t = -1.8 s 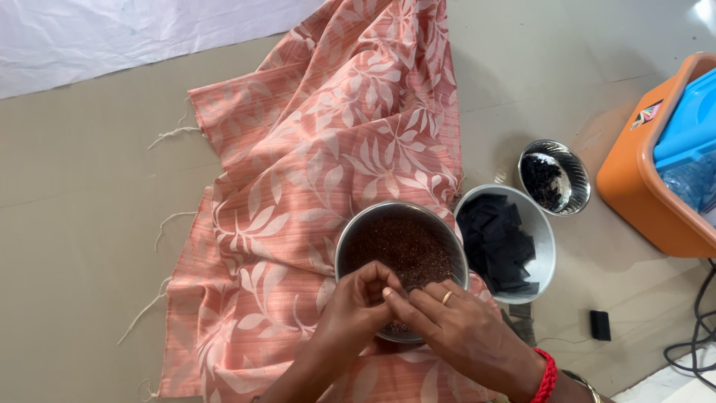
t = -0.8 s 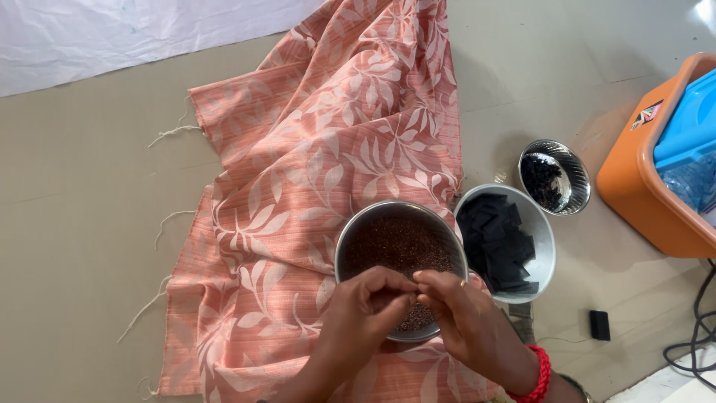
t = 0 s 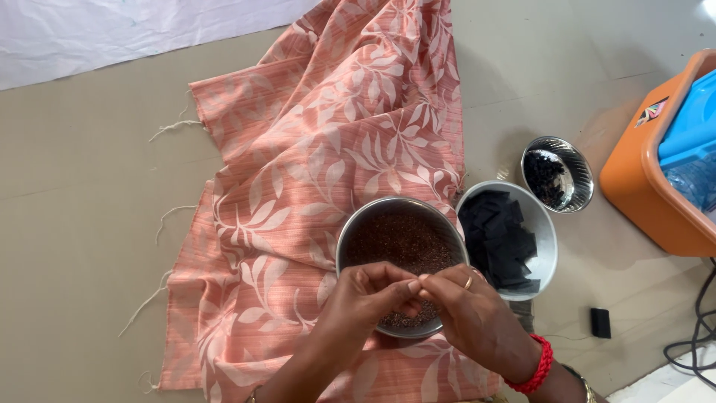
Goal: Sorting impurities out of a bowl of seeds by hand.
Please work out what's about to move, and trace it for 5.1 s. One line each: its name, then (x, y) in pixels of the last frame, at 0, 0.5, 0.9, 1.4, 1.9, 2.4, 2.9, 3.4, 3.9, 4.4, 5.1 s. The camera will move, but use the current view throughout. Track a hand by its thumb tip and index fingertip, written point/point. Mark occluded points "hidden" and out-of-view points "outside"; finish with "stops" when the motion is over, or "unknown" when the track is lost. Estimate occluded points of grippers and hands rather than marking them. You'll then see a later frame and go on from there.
small black mesh seed bundle: (421, 284) (431, 294) (432, 284) (443, 284) hidden hidden hidden hidden hidden hidden hidden
stack of black mesh squares: hidden hidden hidden hidden hidden (497, 211) (460, 233) (376, 248) (384, 249) (384, 232) (377, 232)
black mesh square: hidden hidden hidden hidden hidden hidden hidden hidden hidden (418, 241) (387, 276)
left hand: (412, 281)/(420, 286) (427, 326)/(433, 307) (422, 285)/(423, 278) (434, 303)/(442, 283) (416, 276)/(413, 260) (414, 279)/(414, 268) (400, 263)/(395, 247) (357, 263)/(338, 226) (369, 264)/(356, 223) (383, 269)/(388, 231) (377, 259)/(381, 258)
right hand: (427, 297)/(428, 273) (436, 296)/(430, 272) (438, 295)/(443, 265) (448, 287)/(445, 260) (554, 186)/(560, 174) (510, 208)/(508, 203) (493, 239)/(490, 226) (396, 257)/(400, 235) (409, 250)/(407, 243) (446, 239)/(441, 237) (410, 287)/(404, 271)

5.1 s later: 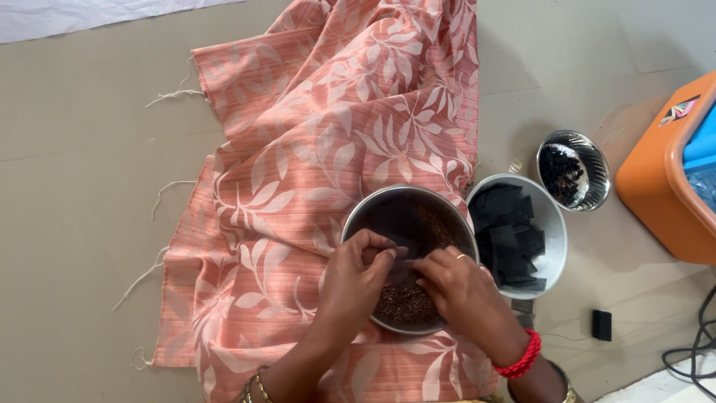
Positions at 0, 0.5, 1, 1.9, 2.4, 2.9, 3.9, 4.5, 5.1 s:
black mesh square: (401, 266) (401, 271) (408, 275) (410, 271) (410, 272) (413, 275) (409, 272) (419, 266) (415, 268)
left hand: (391, 249)/(395, 247) (398, 257)/(408, 254) (403, 266)/(419, 259) (399, 262)/(413, 253) (397, 263)/(412, 255) (399, 263)/(412, 253) (406, 278)/(425, 275) (415, 276)/(423, 275) (406, 278)/(408, 268)
right hand: (424, 280)/(418, 262) (438, 278)/(431, 269) (434, 274)/(419, 260) (428, 285)/(425, 274) (447, 275)/(440, 261) (438, 278)/(422, 260) (423, 277)/(423, 268) (429, 273)/(429, 265) (429, 278)/(422, 269)

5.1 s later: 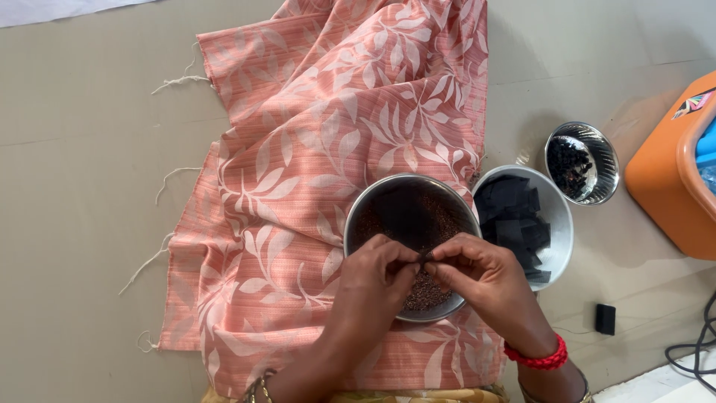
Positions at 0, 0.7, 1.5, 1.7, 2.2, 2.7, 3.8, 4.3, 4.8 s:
black mesh square: (423, 259) (430, 256) (435, 264) (428, 260) (432, 266) (426, 268) hidden (428, 268) (432, 271)
left hand: (414, 269)/(416, 259) (428, 272)/(422, 249) (428, 265)/(423, 260) (431, 265)/(425, 258) (424, 266)/(428, 260) (423, 271)/(421, 265) (423, 274)/(414, 261) (424, 278)/(413, 265) (416, 268)/(405, 256)
right hand: (438, 269)/(431, 260) (442, 264)/(432, 253) (448, 264)/(435, 254) (437, 266)/(431, 257) (441, 271)/(435, 263) (443, 288)/(431, 269) (441, 293)/(417, 264) (438, 265)/(430, 238) (442, 290)/(417, 249)

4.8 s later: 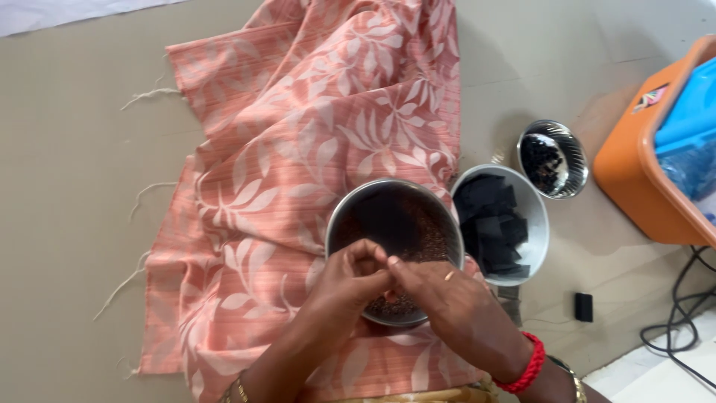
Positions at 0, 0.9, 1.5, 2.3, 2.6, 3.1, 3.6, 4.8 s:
black mesh square: (411, 276) (418, 281) (429, 288) (425, 286) hidden hidden hidden hidden
black mesh square: hidden hidden hidden hidden hidden hidden (404, 227) (378, 248)
left hand: (396, 274)/(385, 262) (413, 292)/(413, 285) (424, 312)/(427, 291) (412, 310)/(425, 289) (388, 258)/(390, 244) (369, 256)/(373, 245) (390, 240)/(369, 216) (366, 237)/(376, 230)
right hand: (422, 294)/(395, 256) (426, 292)/(427, 267) (435, 292)/(429, 270) (435, 282)/(430, 263) (560, 170)/(573, 158) (412, 225)/(412, 204) (427, 233)/(426, 225) (408, 272)/(403, 254)

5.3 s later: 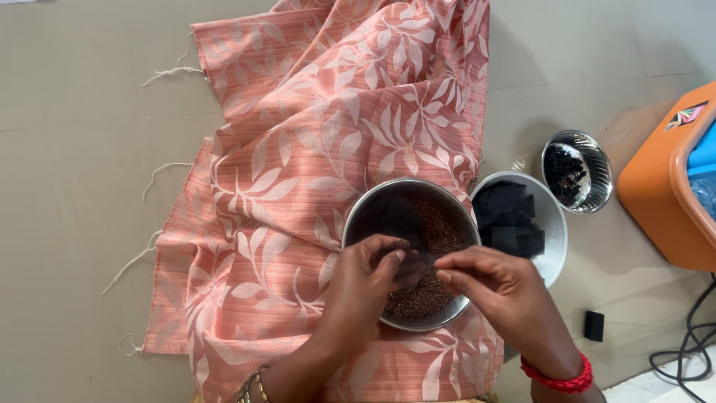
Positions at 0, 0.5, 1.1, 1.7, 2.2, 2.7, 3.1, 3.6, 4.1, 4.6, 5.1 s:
black mesh square: (407, 265) (415, 271) (413, 269) (412, 263) (414, 258) (417, 259) (418, 262) (420, 266) (417, 264) (438, 263) (426, 268)
left hand: (401, 249)/(412, 248) (409, 260)/(426, 255) (400, 256)/(416, 248) (404, 264)/(421, 261) (404, 264)/(423, 264) (419, 268)/(420, 268) (409, 266)/(412, 263) (415, 275)/(414, 263) (412, 267)/(408, 260) (423, 282)/(426, 260) (417, 276)/(420, 264)
right hand: (445, 278)/(437, 269) (443, 273)/(430, 256) (431, 293)/(428, 260) (427, 269)/(422, 261) (429, 263)/(430, 255) (432, 263)/(432, 253) (438, 269)/(434, 250) (430, 279)/(427, 268) (425, 277)/(423, 262) (448, 265)/(445, 255) (439, 269)/(432, 260)

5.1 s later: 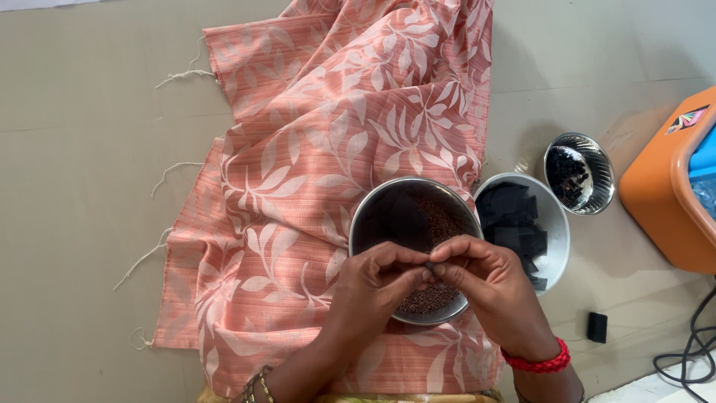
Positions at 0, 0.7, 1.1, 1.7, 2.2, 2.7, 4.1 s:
black mesh square: (431, 266) (429, 278) (423, 283) (417, 300) (428, 275) (411, 279) (435, 267)
left hand: (422, 275)/(425, 263) (422, 282)/(425, 273) (423, 285)/(420, 277) (414, 298)/(415, 291) (425, 285)/(423, 276) (413, 279)/(408, 271) (415, 261)/(420, 256)
right hand: (443, 268)/(437, 259) (440, 285)/(434, 275) (439, 292)/(432, 281) (428, 310)/(426, 298) (435, 275)/(431, 271) (427, 294)/(417, 271) (439, 277)/(441, 256)

